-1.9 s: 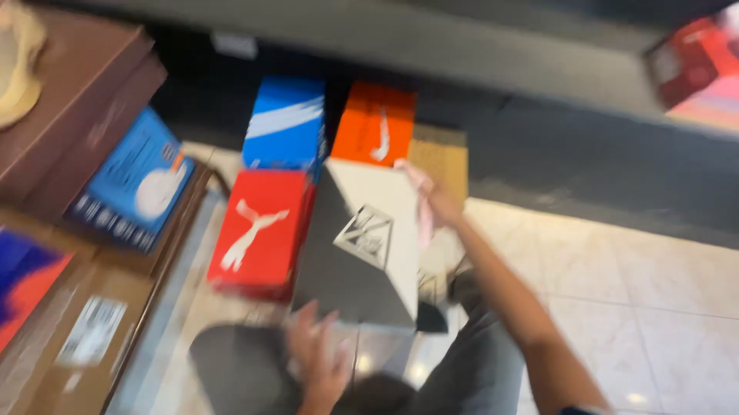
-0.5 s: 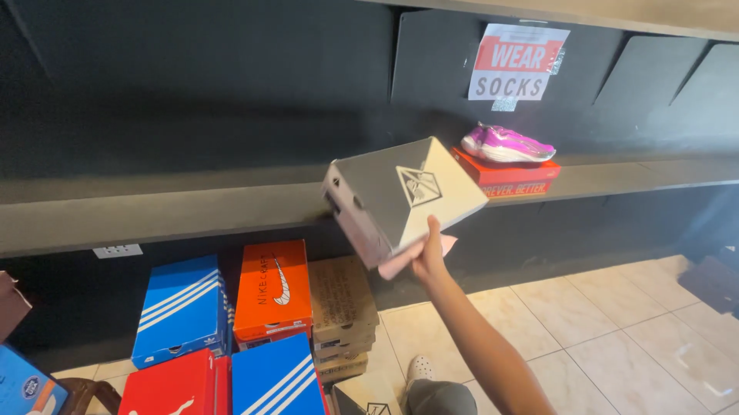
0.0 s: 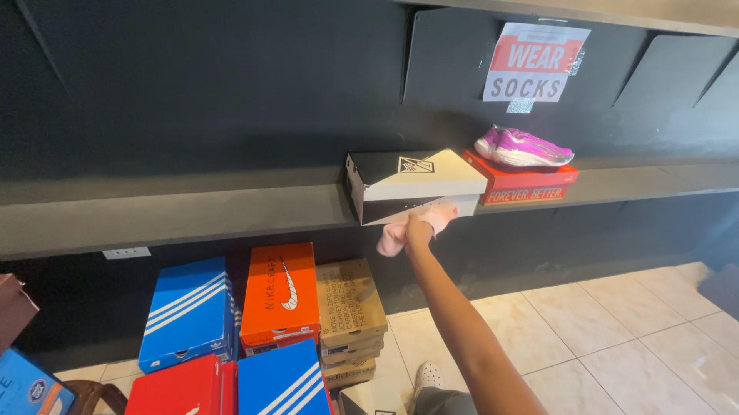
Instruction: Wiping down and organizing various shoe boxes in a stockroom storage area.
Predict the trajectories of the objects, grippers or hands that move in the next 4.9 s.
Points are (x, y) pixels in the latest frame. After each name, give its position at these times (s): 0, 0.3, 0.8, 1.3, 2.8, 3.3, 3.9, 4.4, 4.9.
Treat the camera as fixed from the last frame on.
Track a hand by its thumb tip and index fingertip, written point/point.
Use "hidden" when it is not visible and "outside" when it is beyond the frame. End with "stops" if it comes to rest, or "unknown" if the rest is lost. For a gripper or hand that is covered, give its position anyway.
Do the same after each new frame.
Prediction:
black and cream shoe box: (416, 184) (426, 228) stops
black and cream shoe box: (375, 401) (375, 401) (375, 401) (375, 401) (375, 401) (375, 401) outside outside (404, 396)
pink cloth: (413, 227) (417, 246) (388, 380) outside outside outside outside outside outside
right hand: (419, 225)/(410, 227) (405, 240)/(429, 224) (398, 369)/(397, 339) outside/(418, 409) outside outside outside outside (408, 405)/(422, 398)

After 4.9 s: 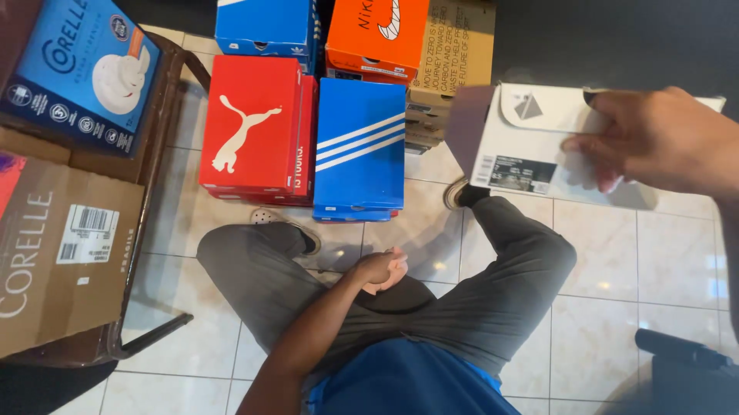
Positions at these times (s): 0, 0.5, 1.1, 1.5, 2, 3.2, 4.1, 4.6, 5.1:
black and cream shoe box: (554, 141) (399, 124) (381, 143) stops
pink cloth: (389, 272) (406, 269) (406, 283) (387, 322) (397, 219) (423, 183) (376, 169) (376, 97) (405, 160)
left hand: (382, 269)/(403, 256) (399, 276)/(409, 258) (406, 283)/(399, 276) (369, 299)/(388, 285) (340, 211)/(328, 179) (625, 412)/(679, 373) (322, 211)/(336, 185) (389, 217)/(394, 212) (364, 215)/(381, 218)
right hand: (578, 147)/(596, 148) (380, 198)/(400, 187) (380, 264)/(375, 233) (392, 305)/(381, 267) (416, 225)/(411, 211) (423, 177)/(412, 188) (351, 208)/(338, 182) (347, 112)/(338, 73) (395, 193)/(376, 163)

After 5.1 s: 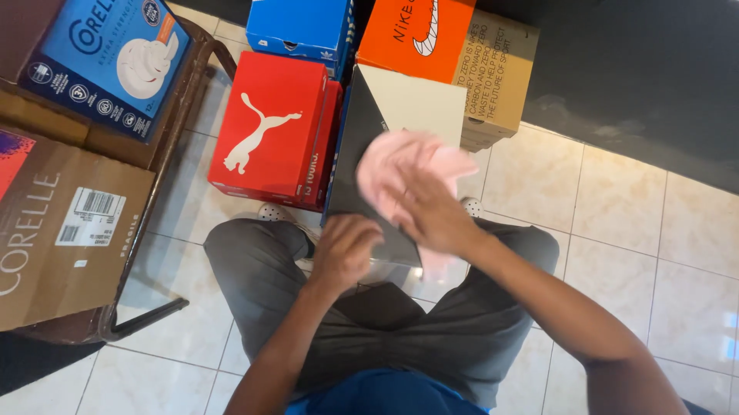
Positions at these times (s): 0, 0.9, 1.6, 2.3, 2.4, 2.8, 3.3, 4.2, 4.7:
pink cloth: (413, 184) (363, 188) (382, 170) (377, 161) (362, 172) (419, 155) (358, 175) (429, 159) (425, 236)
left hand: (365, 236)/(382, 241) (321, 233)/(312, 198) (325, 235)/(333, 201) (325, 230)/(338, 199) (321, 234)/(331, 204) (322, 227)/(333, 194) (322, 229)/(326, 196) (352, 197)/(373, 158) (352, 196)/(372, 157)
right hand: (399, 216)/(384, 183) (337, 217)/(323, 181) (345, 176)/(344, 140) (349, 169)/(347, 140) (334, 196)/(320, 164) (388, 172)/(388, 139) (332, 198)/(316, 167) (430, 108)/(453, 105) (426, 175)/(431, 172)

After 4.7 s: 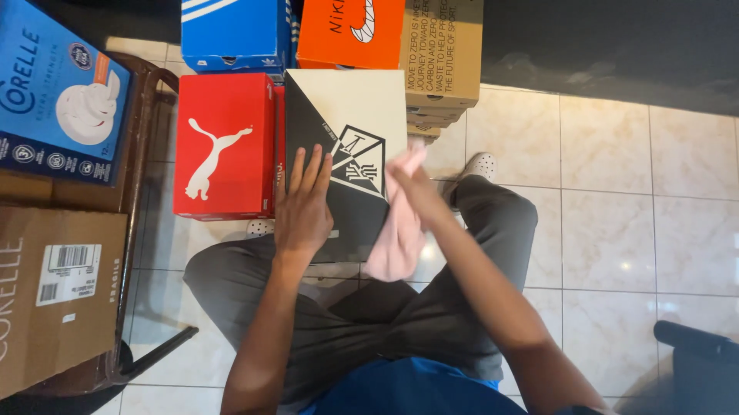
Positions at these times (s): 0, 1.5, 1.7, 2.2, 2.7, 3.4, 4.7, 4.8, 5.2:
pink cloth: (398, 225) (398, 121) (389, 113) (302, 132) (356, 148) (334, 154) (396, 103) (406, 105) (411, 129)
left hand: (319, 198)/(330, 157) (328, 196)/(339, 164) (335, 196)/(352, 170) (336, 195)/(353, 184) (311, 224)/(328, 204) (303, 218)/(305, 203) (383, 248)/(375, 208) (382, 246)/(376, 206) (357, 208)/(382, 185)
right hand: (386, 164)/(396, 161) (383, 68)/(389, 71) (333, 55)/(360, 81) (292, 118)/(262, 123) (358, 127)/(359, 118) (318, 159)/(303, 117) (365, 71)/(372, 80) (393, 77)/(392, 78) (419, 175)/(414, 179)

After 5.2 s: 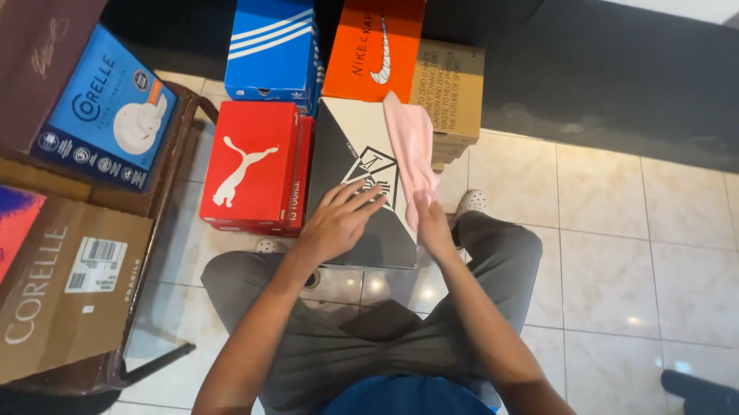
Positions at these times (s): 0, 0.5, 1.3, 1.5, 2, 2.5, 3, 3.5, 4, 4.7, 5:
black and cream shoe box: (364, 182) (364, 182) (364, 182) (364, 182) (364, 182) (364, 182) (325, 184) (316, 182) stops
pink cloth: (412, 156) (377, 305) (356, 250) (351, 201) (322, 124) (425, 245) (297, 214) (218, 178) (266, 96) (225, 224) (196, 211)
left hand: (363, 219)/(385, 199) (361, 217)/(376, 195) (325, 193)/(345, 177) (327, 193)/(343, 172) (345, 201)/(344, 176) (345, 203)/(354, 182) (294, 282)/(237, 207) (189, 238)/(161, 217) (192, 237)/(160, 218) (157, 243)/(151, 217) (156, 242)/(153, 218)
right hand: (419, 195)/(414, 202) (370, 310)/(376, 306) (347, 258)/(348, 221) (341, 199)/(344, 174) (318, 142)/(321, 123) (431, 237)/(425, 222) (292, 247)/(278, 232) (217, 160)/(221, 155) (278, 106)/(284, 96) (234, 218)/(224, 210) (215, 212)/(197, 206)

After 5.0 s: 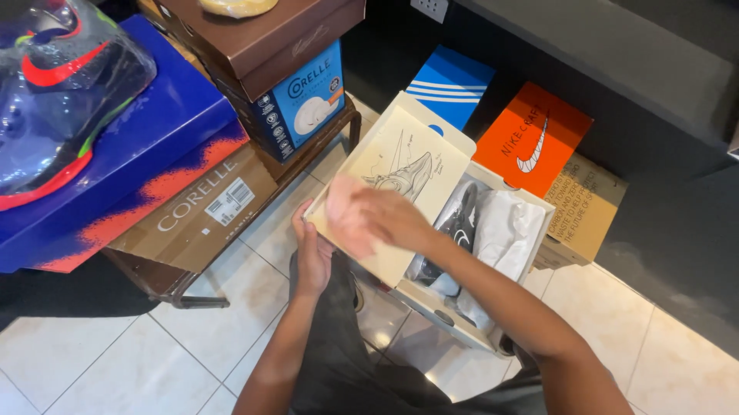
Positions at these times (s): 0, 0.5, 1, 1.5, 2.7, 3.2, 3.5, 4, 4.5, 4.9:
black and cream shoe box: (445, 236) (446, 237) (443, 233) (445, 232) (483, 249) stops
pink cloth: (350, 213) (401, 132) (414, 221) (355, 223) (493, 279) (472, 185) (445, 248) (528, 208) (501, 333) (544, 193)
left hand: (308, 222)/(310, 201) (318, 225)/(312, 204) (317, 223)/(310, 203) (313, 227)/(310, 208) (497, 366)/(516, 357) (516, 356)/(528, 352) (494, 342)/(521, 353) (489, 307)/(512, 291) (487, 312)/(512, 287) (493, 314)/(515, 292)
right hand: (363, 220)/(353, 210) (406, 137)/(405, 124) (399, 218)/(408, 213) (344, 249)/(326, 225) (487, 287)/(481, 268) (463, 182)/(471, 160) (437, 261)/(419, 232) (532, 210)/(558, 189) (506, 337)/(507, 317) (552, 194)/(548, 197)

